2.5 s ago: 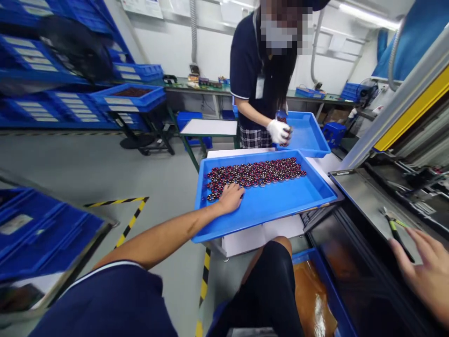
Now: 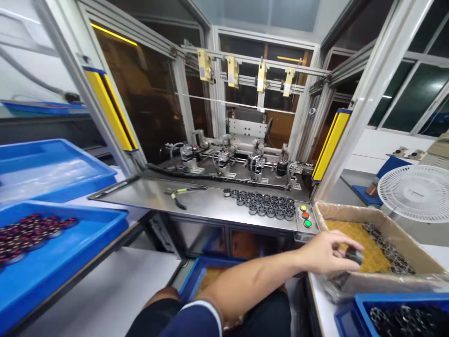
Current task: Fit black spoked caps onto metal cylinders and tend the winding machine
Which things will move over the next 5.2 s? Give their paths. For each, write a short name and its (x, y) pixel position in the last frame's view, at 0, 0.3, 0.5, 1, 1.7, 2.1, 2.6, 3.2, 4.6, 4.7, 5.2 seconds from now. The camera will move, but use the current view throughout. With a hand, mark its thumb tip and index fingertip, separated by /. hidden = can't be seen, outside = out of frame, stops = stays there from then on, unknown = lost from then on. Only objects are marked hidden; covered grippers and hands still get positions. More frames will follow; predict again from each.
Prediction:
silver metal cylinder: (355, 256) (313, 303) outside outside outside outside outside outside outside outside outside
left hand: (366, 274)/(364, 250) outside/(325, 296) outside outside outside outside outside outside outside outside outside

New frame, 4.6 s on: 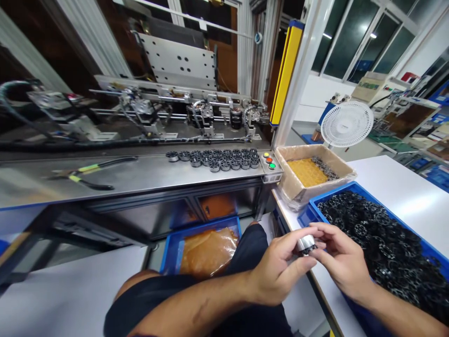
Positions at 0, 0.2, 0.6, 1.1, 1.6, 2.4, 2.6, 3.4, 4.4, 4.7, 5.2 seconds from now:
silver metal cylinder: (305, 243) (300, 235) (306, 239) (310, 243) (309, 245) (294, 234) (298, 240) (306, 245) (270, 219) (283, 235) (281, 242)
black spoked cap: (309, 250) (305, 240) (310, 246) (317, 247) (315, 252) (311, 245) (310, 244) (312, 248) (264, 220) (276, 235) (273, 241)
black spoked cap: hidden hidden hidden hidden hidden hidden hidden hidden hidden (300, 244) (288, 243)
left hand: (312, 258)/(318, 229) (309, 249)/(316, 226) (315, 260)/(317, 227) (311, 266)/(316, 235) (312, 265)/(315, 237) (294, 234)/(300, 227) (305, 259)/(308, 229) (312, 267)/(314, 233) (281, 237)/(280, 213) (293, 262)/(293, 222) (289, 269)/(291, 230)
right hand: (313, 247)/(314, 226) (311, 250)/(320, 230) (319, 247)/(322, 240) (321, 257)/(319, 242) (321, 260)/(319, 245) (315, 254)/(318, 239) (313, 255)/(316, 238) (314, 258)/(316, 244) (345, 210)/(345, 202) (309, 239)/(303, 233) (299, 255)/(293, 239)

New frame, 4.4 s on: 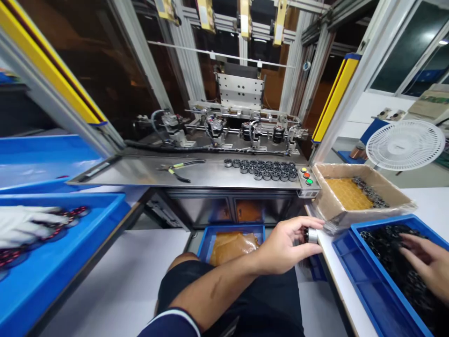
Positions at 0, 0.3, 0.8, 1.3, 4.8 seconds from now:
silver metal cylinder: (313, 236) (327, 255) (325, 261) (320, 260) hidden
black spoked cap: (307, 235) (320, 253) (317, 259) (313, 257) hidden
black spoked cap: hidden (347, 269) (334, 265) (329, 266) hidden
left hand: (325, 256)/(323, 231) (339, 287)/(337, 245) (335, 293)/(335, 252) (329, 293)/(331, 252) (363, 201)/(365, 199)
right hand: (399, 249)/(400, 238) (357, 268)/(352, 258) (345, 282)/(341, 262) (341, 278)/(337, 267) (408, 294)/(396, 292)

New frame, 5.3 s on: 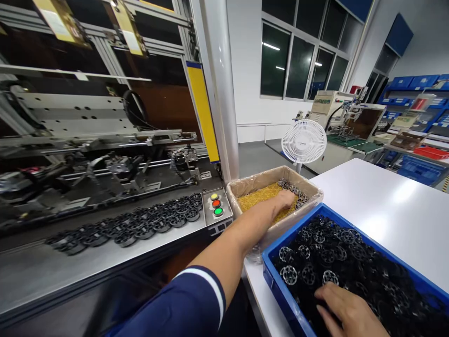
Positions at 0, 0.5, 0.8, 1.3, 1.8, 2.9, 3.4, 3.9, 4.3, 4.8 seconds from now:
silver metal cylinder: hidden (268, 280) outside outside outside outside outside outside outside hidden
black spoked cap: hidden (311, 308) outside hidden outside outside outside outside outside hidden
left hand: (290, 207)/(289, 202) (265, 330)/(278, 267) unknown
right hand: (331, 303)/(317, 299) (314, 320)/(308, 310) outside unknown

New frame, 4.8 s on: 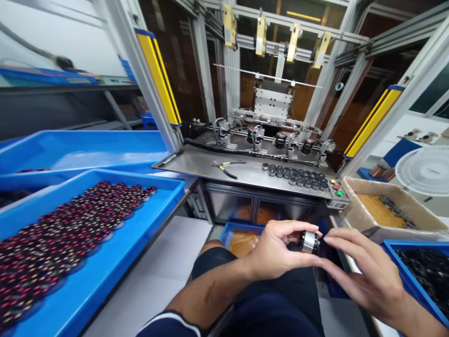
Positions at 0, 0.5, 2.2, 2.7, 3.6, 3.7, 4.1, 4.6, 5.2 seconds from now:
pliers with green and black handles: (224, 166) (224, 166) (224, 166) (222, 166) (202, 116) (200, 115) (207, 124) (206, 126) (209, 104)
silver metal cylinder: (309, 242) (239, 222) (253, 145) hidden hidden hidden hidden hidden hidden
black spoked cap: (302, 241) (253, 227) hidden hidden hidden hidden hidden hidden hidden
black spoked cap: (317, 244) (264, 229) hidden hidden hidden hidden hidden hidden hidden
left hand: (320, 271)/(320, 232) (263, 254)/(271, 217) (255, 167)/(259, 160) (216, 165)/(218, 162) (220, 159)/(222, 158) (220, 159)/(222, 159) (220, 161)/(222, 161) (220, 160)/(221, 160) (219, 162)/(220, 164)
right hand: (326, 257)/(326, 243) (270, 239)/(265, 219) unknown

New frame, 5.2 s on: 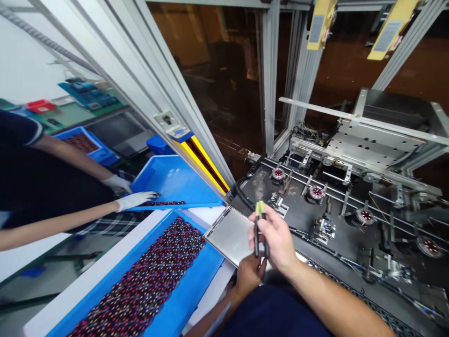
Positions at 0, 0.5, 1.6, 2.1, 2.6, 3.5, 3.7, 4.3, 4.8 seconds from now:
pliers with green and black handles: (260, 213) (303, 206) hidden hidden (333, 267) (358, 237) (359, 236) (447, 293) (424, 274)
right hand: (258, 220)/(254, 210) (306, 204)/(301, 203) unknown

